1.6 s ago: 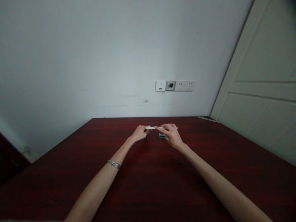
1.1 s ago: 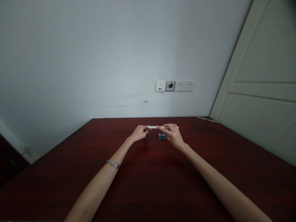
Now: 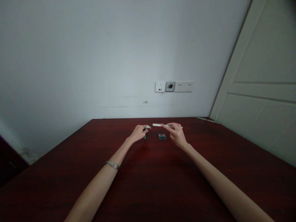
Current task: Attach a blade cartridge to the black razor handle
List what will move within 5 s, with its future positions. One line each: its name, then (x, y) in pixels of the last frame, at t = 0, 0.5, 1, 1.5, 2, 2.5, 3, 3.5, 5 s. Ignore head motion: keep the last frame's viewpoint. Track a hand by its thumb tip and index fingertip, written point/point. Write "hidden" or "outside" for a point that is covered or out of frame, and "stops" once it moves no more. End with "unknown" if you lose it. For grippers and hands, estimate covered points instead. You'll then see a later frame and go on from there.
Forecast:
black and silver razor handle: (146, 128) (146, 126) (149, 122) (149, 125) (148, 125) stops
white cleaning brush: (166, 126) (166, 126) (164, 116) (161, 117) (159, 118) (159, 118) (161, 117) stops
left hand: (148, 131)/(151, 129) (149, 130)/(150, 127) (154, 124)/(151, 124) (154, 128)/(152, 127) (153, 128)/(150, 125) (152, 125)/(150, 126) (153, 127)/(151, 127) stops
right hand: (170, 129)/(161, 125) (171, 129)/(161, 124) (164, 118)/(160, 113) (160, 118)/(155, 115) (159, 120)/(154, 116) (159, 119)/(154, 116) (161, 119)/(157, 116) stops

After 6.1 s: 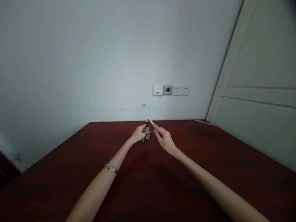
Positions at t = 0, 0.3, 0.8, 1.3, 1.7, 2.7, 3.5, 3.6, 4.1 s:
white cleaning brush: (156, 129) (156, 128) (155, 132) (154, 135) (154, 136) (151, 135) (152, 139) (152, 138) (155, 135)
right hand: (156, 131)/(153, 123) (156, 131)/(153, 123) (154, 133)/(151, 125) (153, 133)/(151, 125) (153, 134)/(150, 125) (151, 136)/(148, 126) (150, 137)/(148, 127) (150, 136)/(148, 126) (152, 137)/(150, 126)

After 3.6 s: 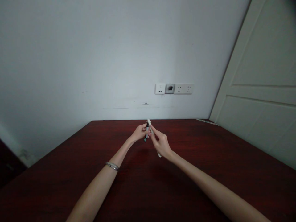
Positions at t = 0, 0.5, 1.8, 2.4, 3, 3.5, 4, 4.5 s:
black and silver razor handle: (148, 130) (148, 129) (146, 128) (147, 127) (147, 125) (147, 126) (147, 125) (144, 124)
white cleaning brush: (154, 136) (156, 134) (160, 128) (159, 129) (160, 127) (160, 128) (159, 128) (169, 124)
left hand: (151, 132)/(150, 130) (151, 131)/(150, 129) (148, 129)/(150, 130) (146, 129)/(150, 128) (145, 126)/(150, 125) (145, 127)/(150, 127) (145, 127)/(149, 127) (146, 126)/(146, 124)
right hand: (152, 135)/(150, 125) (154, 135)/(152, 125) (157, 128)/(154, 125) (156, 129)/(152, 126) (157, 129)/(152, 126) (157, 128)/(153, 126) (155, 129)/(151, 126) (164, 125)/(162, 122)

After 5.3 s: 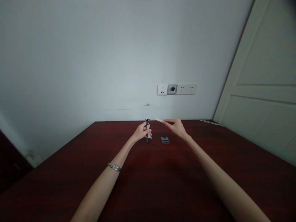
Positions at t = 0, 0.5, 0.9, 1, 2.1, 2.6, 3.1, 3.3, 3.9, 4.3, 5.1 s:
white cleaning brush: (168, 124) (168, 123) (160, 133) (159, 133) (154, 139) (155, 140) (156, 136) (155, 139) (166, 129) (163, 130) (166, 129)
right hand: (163, 122)/(162, 121) (164, 121)/(164, 122) (155, 125)/(155, 126) (154, 126)/(154, 127) (150, 132)/(150, 135) (152, 132)/(151, 135) (153, 130)/(151, 134) (152, 133)/(150, 136) (161, 127)/(167, 134) (159, 130)/(164, 136) (160, 129)/(165, 135)

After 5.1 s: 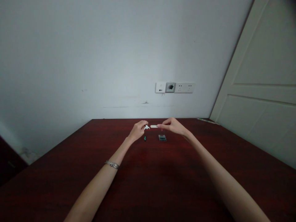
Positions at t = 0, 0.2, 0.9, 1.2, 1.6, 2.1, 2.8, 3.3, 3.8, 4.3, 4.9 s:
black and silver razor handle: (147, 127) (148, 127) (148, 127) (148, 127) (151, 130) (151, 130) (150, 128) (149, 128) (151, 129) (151, 131) (149, 129)
white cleaning brush: (164, 126) (159, 129) (167, 126) (165, 125) (162, 134) (162, 133) (160, 129) (158, 128) (162, 127) (162, 128) (166, 127)
left hand: (145, 127)/(149, 125) (147, 127)/(151, 126) (146, 127)/(150, 127) (152, 129)/(150, 126) (155, 132)/(153, 127) (155, 132)/(152, 129) (154, 131)/(151, 129) (153, 130)/(151, 128) (154, 131)/(152, 128) (155, 133)/(153, 130) (152, 132)/(151, 129)
right hand: (158, 127)/(162, 132) (154, 128)/(159, 134) (160, 126)/(165, 131) (162, 122)/(159, 124) (158, 126)/(156, 122) (158, 126)/(156, 121) (160, 128)/(156, 121) (159, 128)/(155, 122) (162, 126)/(158, 121) (161, 128)/(157, 123) (165, 126)/(161, 122)

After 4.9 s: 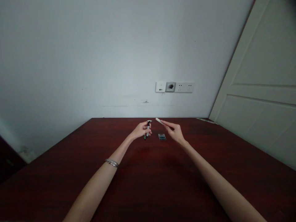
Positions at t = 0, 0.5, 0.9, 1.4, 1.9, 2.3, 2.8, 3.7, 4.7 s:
right hand: (164, 125)/(161, 121) (159, 127)/(158, 128) (158, 128)/(158, 128) (163, 122)/(163, 127) (157, 126)/(159, 131) (156, 125)/(158, 131) (158, 126)/(161, 132) (156, 127)/(159, 133) (163, 125)/(161, 126)

